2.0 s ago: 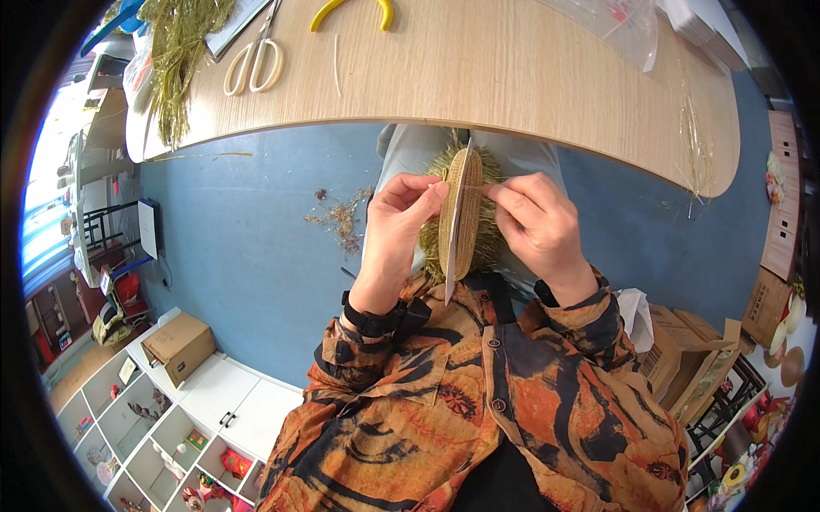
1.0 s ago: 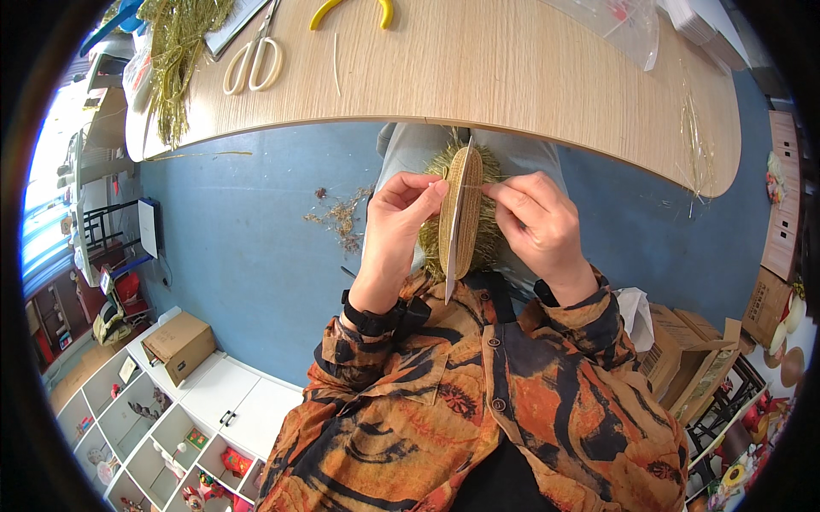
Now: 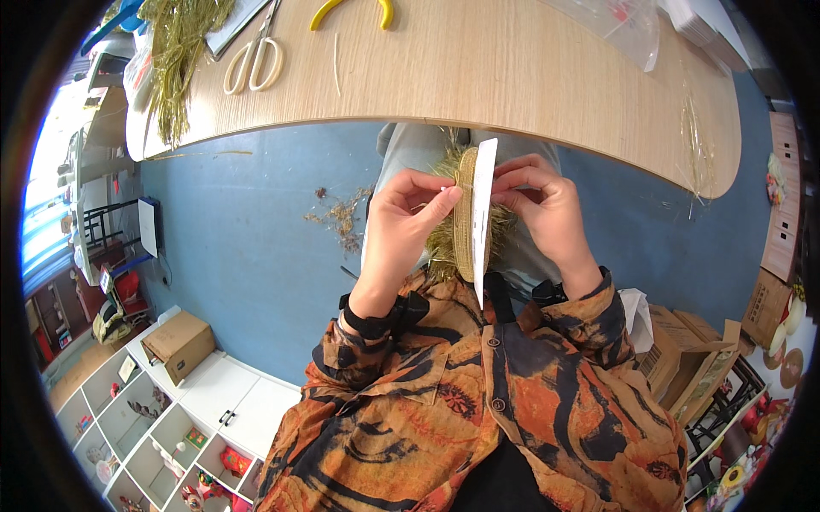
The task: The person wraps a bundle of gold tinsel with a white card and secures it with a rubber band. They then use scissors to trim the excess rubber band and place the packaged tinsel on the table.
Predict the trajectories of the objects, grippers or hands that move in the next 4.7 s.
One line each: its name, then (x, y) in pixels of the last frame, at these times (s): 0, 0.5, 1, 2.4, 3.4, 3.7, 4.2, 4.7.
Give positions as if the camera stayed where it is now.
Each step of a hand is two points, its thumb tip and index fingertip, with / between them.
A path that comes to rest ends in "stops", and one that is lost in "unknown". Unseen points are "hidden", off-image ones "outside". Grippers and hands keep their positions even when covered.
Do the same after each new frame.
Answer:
gold tinsel bundle with white header card: (466, 215) (467, 232) (459, 74) (463, 78) (414, 100) (392, 89) (478, 222) (380, 49)
white zip tie: (448, 188) (464, 254) hidden hidden (521, 90) (523, 65) (588, 193) outside
left hand: (453, 191)/(447, 187) (445, 263)/(420, 254) (505, 22)/(485, 19) (500, 27)/(479, 25) (411, 42)/(404, 42) (373, 37)/(364, 36) (366, 159)/(358, 136) outside
right hand: (498, 195)/(493, 189) (504, 237)/(514, 230) (530, 45)/(519, 27) (559, 38)/(548, 22) (460, 105)/(491, 63) (494, 96)/(476, 43) (558, 199)/(614, 164) outside

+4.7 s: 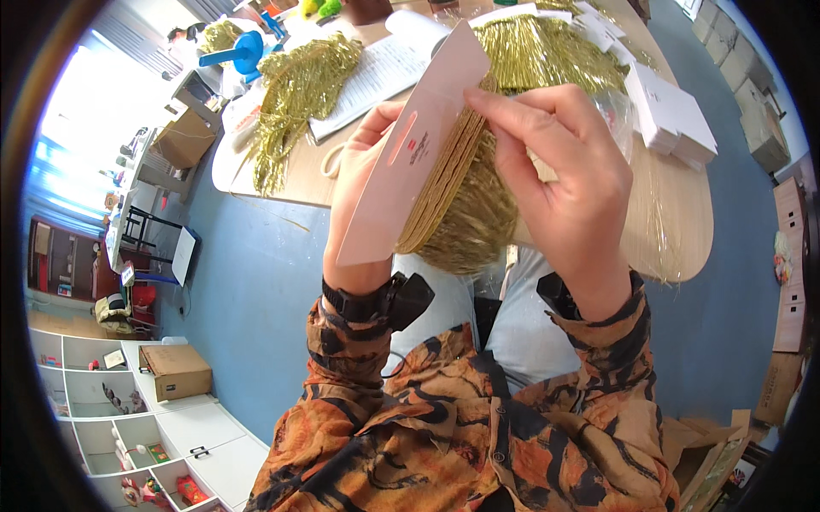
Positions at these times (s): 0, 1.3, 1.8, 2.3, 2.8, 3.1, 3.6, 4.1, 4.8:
gold tinsel bundle with white header card: (451, 182) (465, 174) (469, 175) (479, 186) (483, 185) (480, 185) (486, 191) (493, 195) (487, 193)
white zip tie: (469, 102) (482, 127) (476, 112) (519, 153) (545, 180) (543, 181) (541, 180) (557, 182) (552, 176)
left hand: (409, 127)/(419, 122) (427, 115)/(431, 119) (448, 102)/(444, 106) (527, 168)/(515, 168) (542, 182)/(534, 177) (543, 181)/(533, 178) (538, 181)/(531, 175) (544, 185)/(538, 175) (544, 185)/(539, 176)
right hand: (505, 137)/(484, 108) (514, 158)/(496, 128) (510, 142)/(494, 112) (547, 185)/(551, 157) (551, 191)/(553, 184) (544, 192)/(549, 185) (545, 191)/(551, 184) (564, 188)/(572, 183) (556, 179)/(562, 172)

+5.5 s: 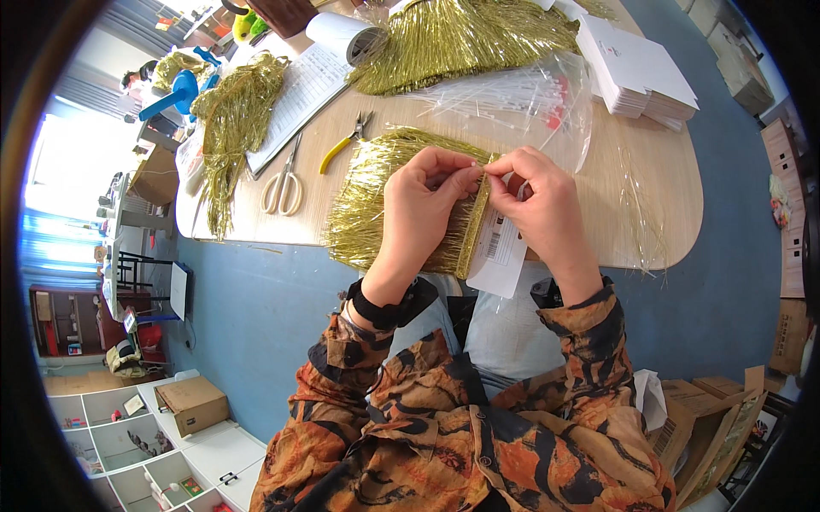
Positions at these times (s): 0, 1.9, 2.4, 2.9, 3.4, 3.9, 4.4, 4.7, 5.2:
gold tinsel bundle with white header card: (416, 205) (407, 207) (422, 211) (424, 208) (421, 207) (422, 208) (430, 212) stops
white zip tie: (483, 166) (475, 167) (470, 170) (468, 166) (466, 163) (463, 167) (466, 166) (468, 164) (479, 135)
left hand: (474, 171)/(467, 166) (467, 159)/(451, 162) (436, 148)/(430, 151) (463, 165)/(454, 169) (455, 166)/(447, 175) (441, 166)/(437, 172) (440, 167)/(441, 154) (447, 156)/(444, 149) (477, 140)/(475, 148)
right hand: (494, 181)/(497, 170) (480, 175)/(484, 172) (478, 175)/(483, 170) (479, 174)/(479, 156) (473, 177)/(479, 161) (477, 176)/(488, 173) stops

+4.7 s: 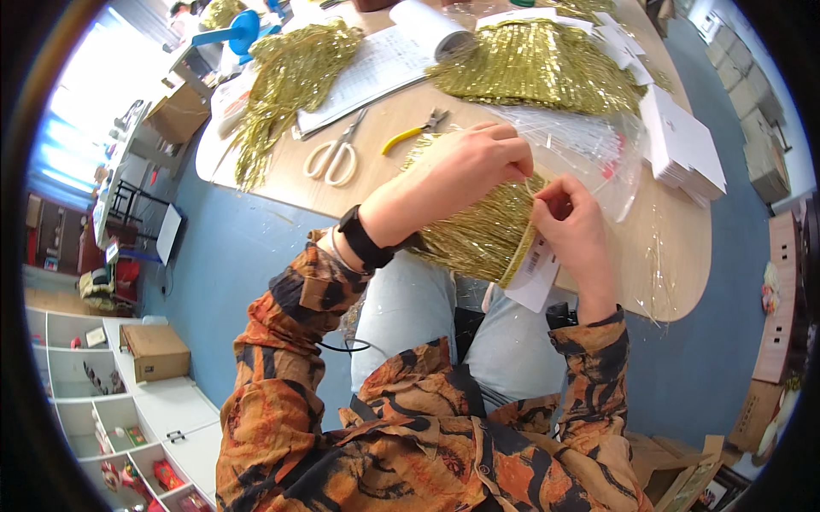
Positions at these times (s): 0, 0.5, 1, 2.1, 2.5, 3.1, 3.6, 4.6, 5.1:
gold tinsel bundle with white header card: (482, 220) (479, 225) (479, 222) (476, 211) (488, 250) (482, 314) (503, 372) (591, 277) (589, 276)
white zip tie: (532, 188) (547, 165) (549, 157) (522, 192) (506, 211) (487, 294) (508, 353) hidden hidden
white zip tie: hidden hidden hidden hidden hidden hidden hidden (497, 131) (469, 131)
left hand: (520, 176)/(518, 169) (546, 170)/(541, 176) (548, 194)/(541, 179) (532, 225)/(519, 194) (497, 248)/(493, 196) (478, 310)/(477, 264) (493, 394)/(500, 320) (480, 129)/(475, 119) (443, 150)/(442, 139)
right hand: (537, 205)/(544, 203) (538, 203)/(548, 201) (541, 206)/(556, 206) (581, 230)/(603, 199) (532, 244)/(529, 212) (488, 319)/(510, 279) (515, 379)/(538, 335) (608, 319)/(605, 279) (615, 299)/(607, 269)

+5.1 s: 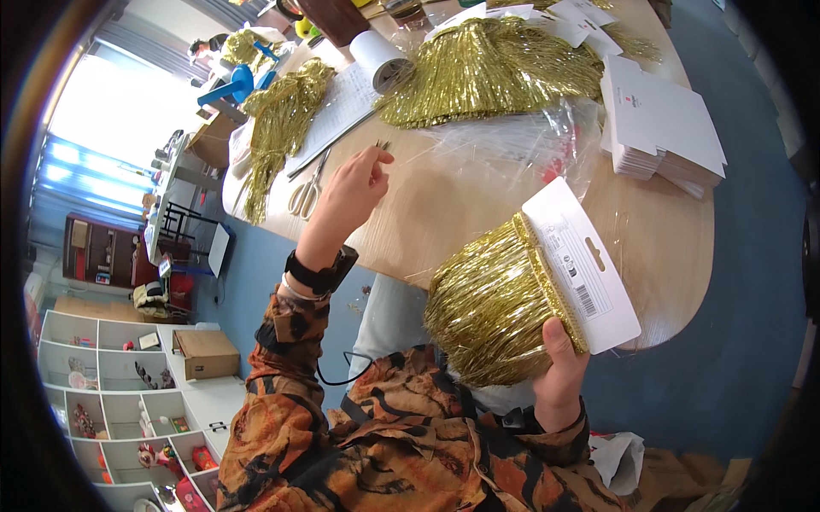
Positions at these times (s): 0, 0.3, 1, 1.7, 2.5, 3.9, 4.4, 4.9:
gold tinsel bundle with white header card: (519, 294) (508, 290) (421, 216) (393, 242) (390, 241) (391, 246) (418, 256) (416, 258)
white zip tie: (410, 156) (365, 164) (319, 223) (356, 271) (347, 273) (350, 292) (334, 284) (366, 289)
left hand: (386, 180)/(386, 168) (340, 207)/(339, 201) (366, 239)/(370, 232) (395, 277)/(396, 265) (391, 280)/(390, 265) (390, 285)/(383, 281) (384, 289)/(376, 288) (403, 300)/(396, 293)
right hand: (545, 322)/(550, 285) (546, 313)/(543, 274) (409, 258)/(442, 219) (394, 310)/(433, 257) (385, 309)/(433, 255) (401, 339)/(442, 261) (468, 307)/(468, 267) (460, 310)/(461, 272)

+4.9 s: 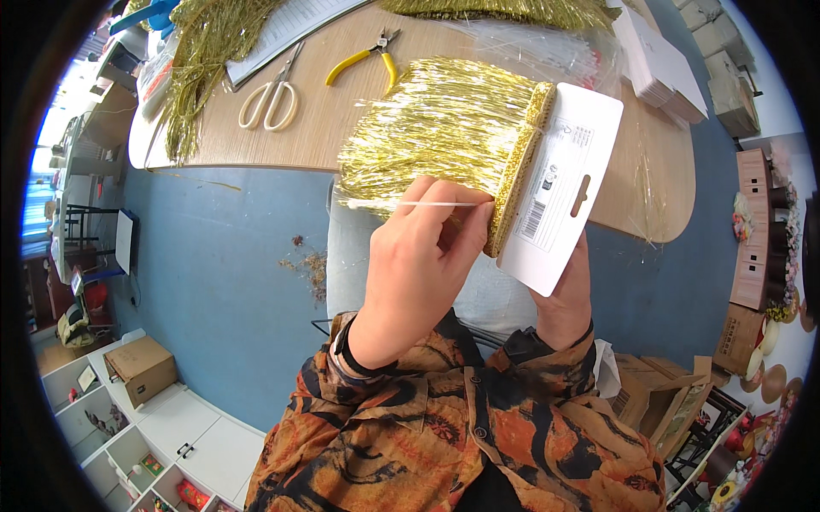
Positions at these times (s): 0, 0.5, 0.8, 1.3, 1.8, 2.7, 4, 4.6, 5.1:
gold tinsel bundle with white header card: (471, 160) (474, 152) (496, 145) (502, 149) (511, 148) (534, 92) (552, 115) (555, 120) (559, 118)
white zip tie: (420, 204) (440, 182) (427, 168) (429, 174) (423, 169) (557, 141) (484, 122) (539, 146) (543, 143)
left hand: (484, 210)/(475, 201) (474, 196)/(466, 182) (421, 177)/(408, 145) (387, 170)/(398, 157) (385, 168)/(405, 152) (431, 90)/(455, 96) (445, 106)/(463, 110) (451, 109)/(468, 112) (463, 109)/(478, 111)
right hand: (547, 215)/(534, 173) (539, 210)/(535, 163) (575, 190)/(560, 143) (581, 193)/(566, 146) (589, 197)/(571, 151) (555, 153)/(568, 133) (580, 172)/(596, 137) (578, 186)/(581, 154) (584, 186)/(586, 155)

